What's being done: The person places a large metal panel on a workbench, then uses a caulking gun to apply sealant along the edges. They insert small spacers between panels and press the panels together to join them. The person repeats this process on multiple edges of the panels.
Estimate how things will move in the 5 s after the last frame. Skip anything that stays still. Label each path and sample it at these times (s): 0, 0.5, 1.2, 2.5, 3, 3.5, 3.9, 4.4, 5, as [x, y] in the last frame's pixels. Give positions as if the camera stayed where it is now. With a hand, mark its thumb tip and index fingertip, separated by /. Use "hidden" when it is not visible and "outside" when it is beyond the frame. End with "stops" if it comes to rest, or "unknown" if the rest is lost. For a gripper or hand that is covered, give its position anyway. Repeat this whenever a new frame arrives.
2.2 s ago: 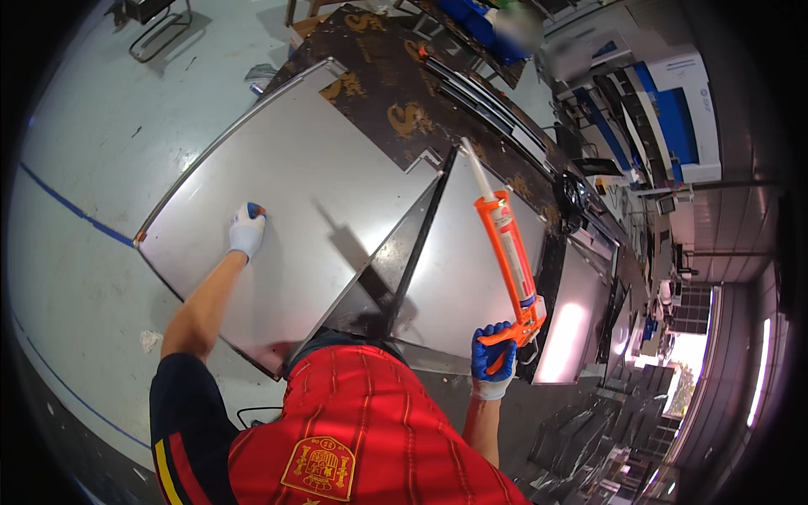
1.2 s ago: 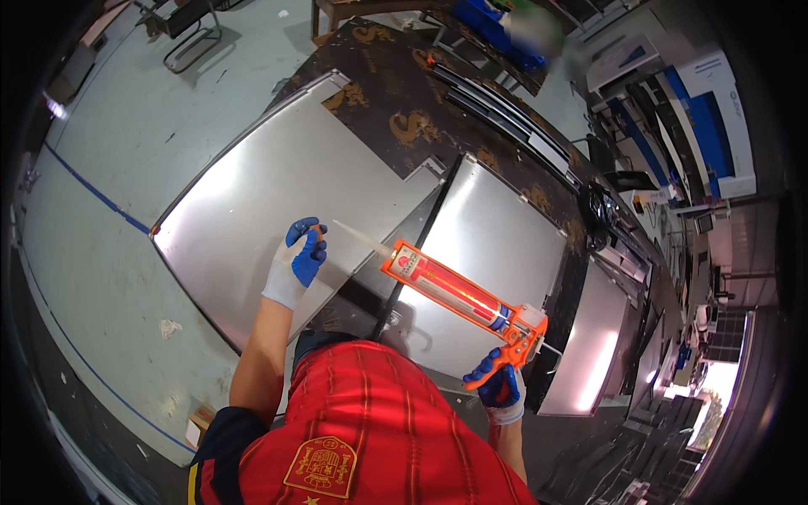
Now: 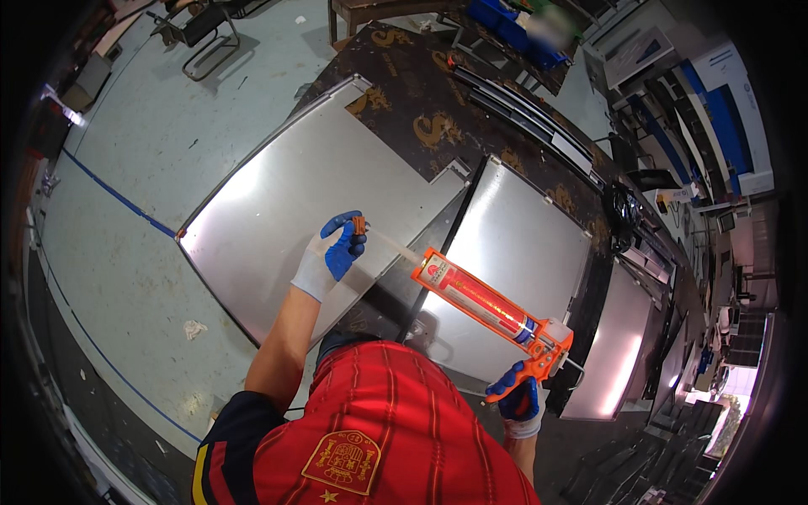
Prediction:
orange caulking gun: [486, 303] [482, 301] [492, 301] [540, 271] [549, 215] [550, 208] stops
small orange spacer block: [360, 226] [359, 225] [366, 226] [380, 263] [380, 252] [380, 243] [437, 189] [460, 189] [466, 186]
left hand: [345, 224]/[356, 214] [344, 220]/[358, 214] [353, 223]/[364, 217] [368, 259]/[376, 253] [363, 243]/[369, 234] [374, 241]/[379, 238] [432, 192]/[433, 188] [456, 192]/[453, 189] [463, 196]/[461, 187]
right hand: [536, 379]/[520, 366] [536, 376]/[519, 364] [544, 375]/[527, 364] [539, 331]/[530, 314] [522, 241]/[508, 237] [473, 236]/[468, 236] [478, 176]/[480, 167] [483, 178]/[481, 168] [487, 179]/[482, 168]

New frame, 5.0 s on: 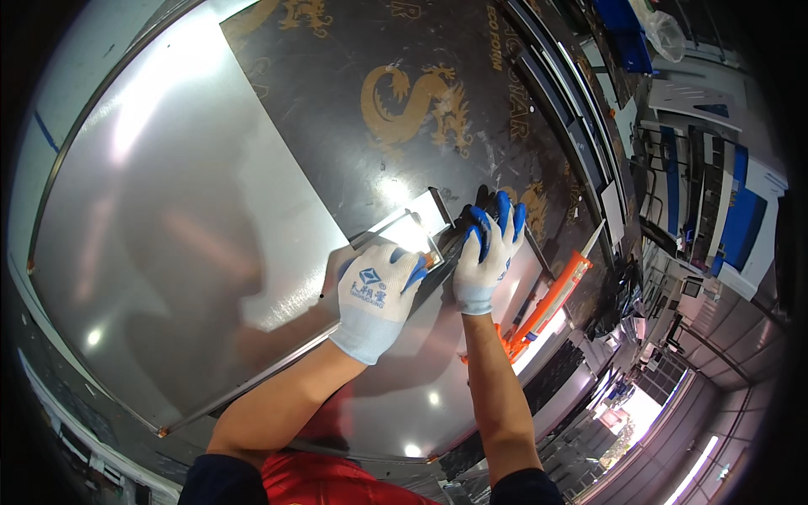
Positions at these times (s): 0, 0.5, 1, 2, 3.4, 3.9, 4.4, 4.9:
large notched metal panel: [189, 234] [189, 234] [189, 234] [189, 234] [189, 234] [189, 234] [189, 234] [179, 213]
left hand: [416, 278]/[417, 261] [416, 280]/[414, 261] [417, 282]/[415, 262] [418, 286]/[409, 262] [418, 292]/[413, 265] [418, 280]/[412, 260] [281, 362]/[252, 325] [125, 366]/[130, 367]
right hand: [475, 236]/[476, 213] [475, 237]/[475, 213] [475, 236]/[475, 214] [441, 269]/[428, 251] [446, 267]/[431, 256] [439, 265]/[437, 256] [414, 351]/[434, 325] [241, 339]/[252, 343]

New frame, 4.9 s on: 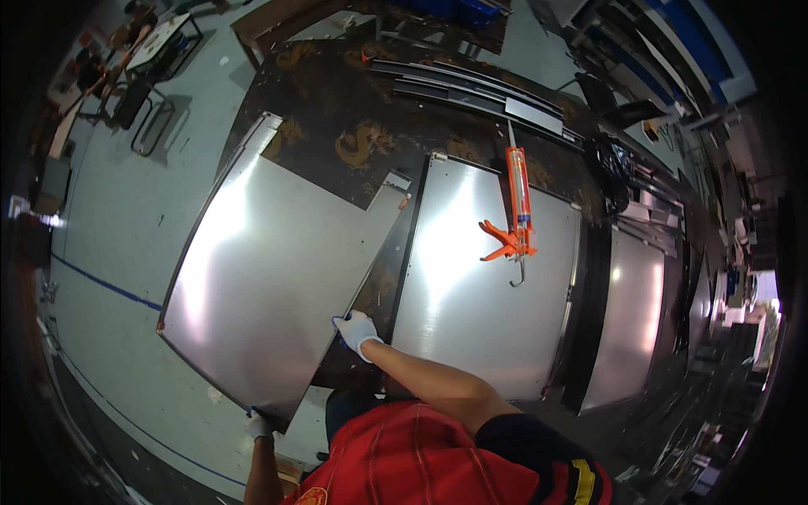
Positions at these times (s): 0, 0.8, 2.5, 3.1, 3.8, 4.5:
large notched metal panel: [275, 271] [263, 279] [280, 297] [268, 302] [281, 288] [281, 288]
left hand: [250, 405]/[255, 410] [246, 395]/[254, 397] [214, 355]/[216, 352] [201, 353]/[209, 353] [151, 362]/[156, 355] [143, 281]/[141, 285]
right hand: [334, 318]/[345, 325] [320, 290]/[332, 298] [378, 378]/[379, 380] [349, 391]/[379, 387] [178, 333]/[186, 321] [168, 258]/[183, 262]

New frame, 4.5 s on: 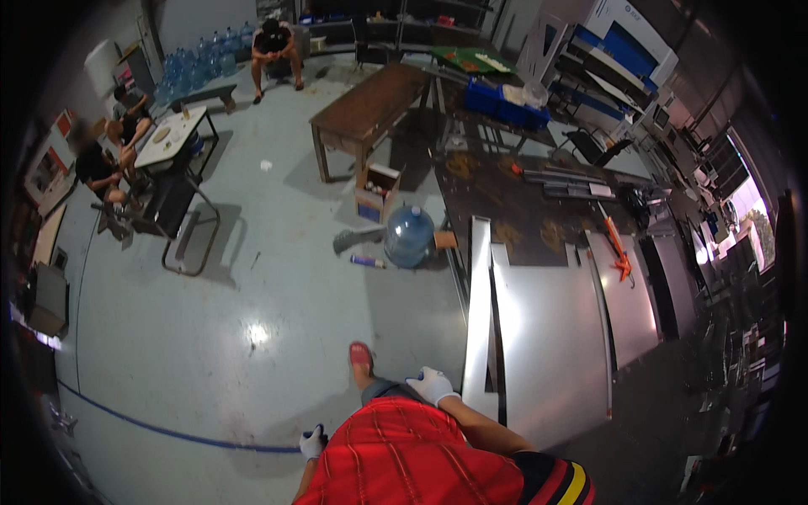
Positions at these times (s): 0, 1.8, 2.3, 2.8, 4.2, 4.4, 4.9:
small orange spacer block: hidden hidden hidden hidden [447, 60] [436, 51] [337, 65]
right hand: [408, 379]/[420, 377] [336, 112]/[334, 118] [315, 146]/[311, 152] [363, 96]/[360, 98] [333, 74]/[332, 77] [334, 77]/[334, 81] [307, 83]/[306, 89]

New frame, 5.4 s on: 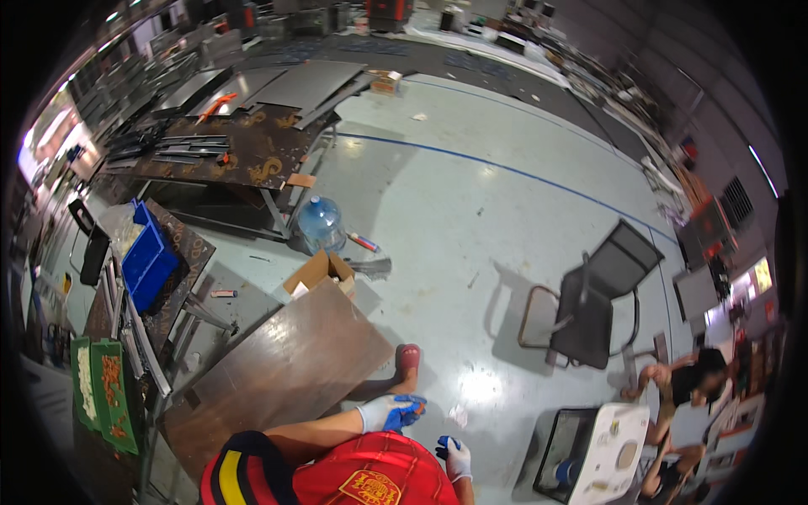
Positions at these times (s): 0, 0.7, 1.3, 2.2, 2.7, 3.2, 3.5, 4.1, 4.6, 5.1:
orange caulking gun: [217, 106] [217, 106] [217, 106] [217, 106] [217, 106] [217, 106] [217, 106] [230, 103] [295, 45] [340, 28]
small orange spacer block: [418, 409] hidden hidden [373, 68] [353, 78] [334, 87] [338, 71] [327, 63] [358, 70] [374, 63]
left hand: [414, 404]/[425, 403] [448, 231]/[453, 237] [428, 126]/[430, 129] [374, 67]/[371, 69] [330, 92]/[329, 93] [336, 87]/[333, 90] [340, 69]/[339, 73] [331, 60]/[329, 66] [362, 67]/[360, 71] [378, 61]/[376, 65]
right hand: [448, 439]/[443, 439] [525, 318]/[519, 327] [477, 106]/[473, 110] [447, 95]/[448, 99] [370, 62]/[372, 66] [276, 79]/[277, 83] [229, 112]/[225, 114] [231, 106]/[232, 112] [287, 53]/[291, 57] [323, 30]/[324, 36]

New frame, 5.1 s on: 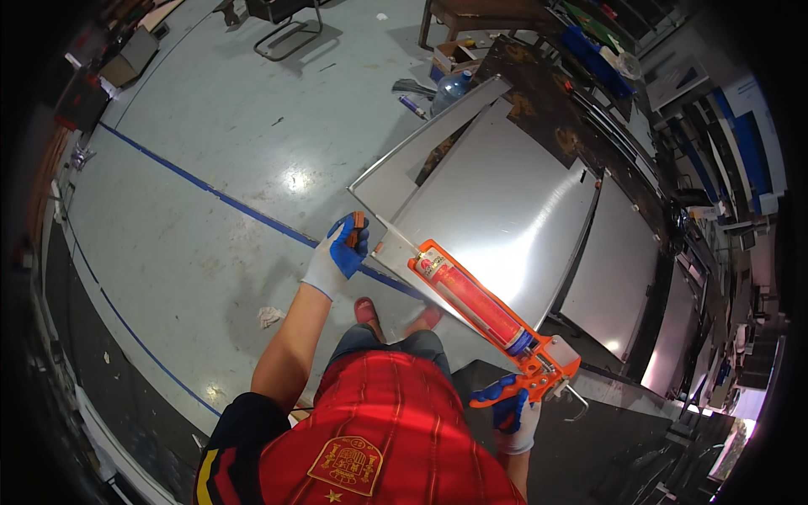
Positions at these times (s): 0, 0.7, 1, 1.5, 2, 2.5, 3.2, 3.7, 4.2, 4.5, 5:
orange caulking gun: [485, 311] [456, 309] [460, 310] [458, 303] [489, 252] [508, 220] [495, 225] stops
small orange spacer block: [359, 221] [345, 220] [346, 219] [348, 222] [349, 236] [338, 197] [361, 183] [356, 192] stops
left hand: [345, 221]/[355, 216] [330, 219]/[341, 214] [332, 218]/[344, 213] [335, 219]/[347, 215] [332, 226]/[348, 230] [329, 187]/[340, 199] [370, 179]/[369, 185] [364, 164]/[366, 171] [346, 170]/[364, 179] stops
right hand: [524, 392]/[512, 376] [519, 390]/[508, 375] [526, 390]/[510, 378] [526, 390]/[510, 377] [513, 332]/[493, 318] [478, 272]/[458, 262] [366, 189]/[360, 193] [352, 197]/[354, 203] [346, 191]/[349, 197] stops

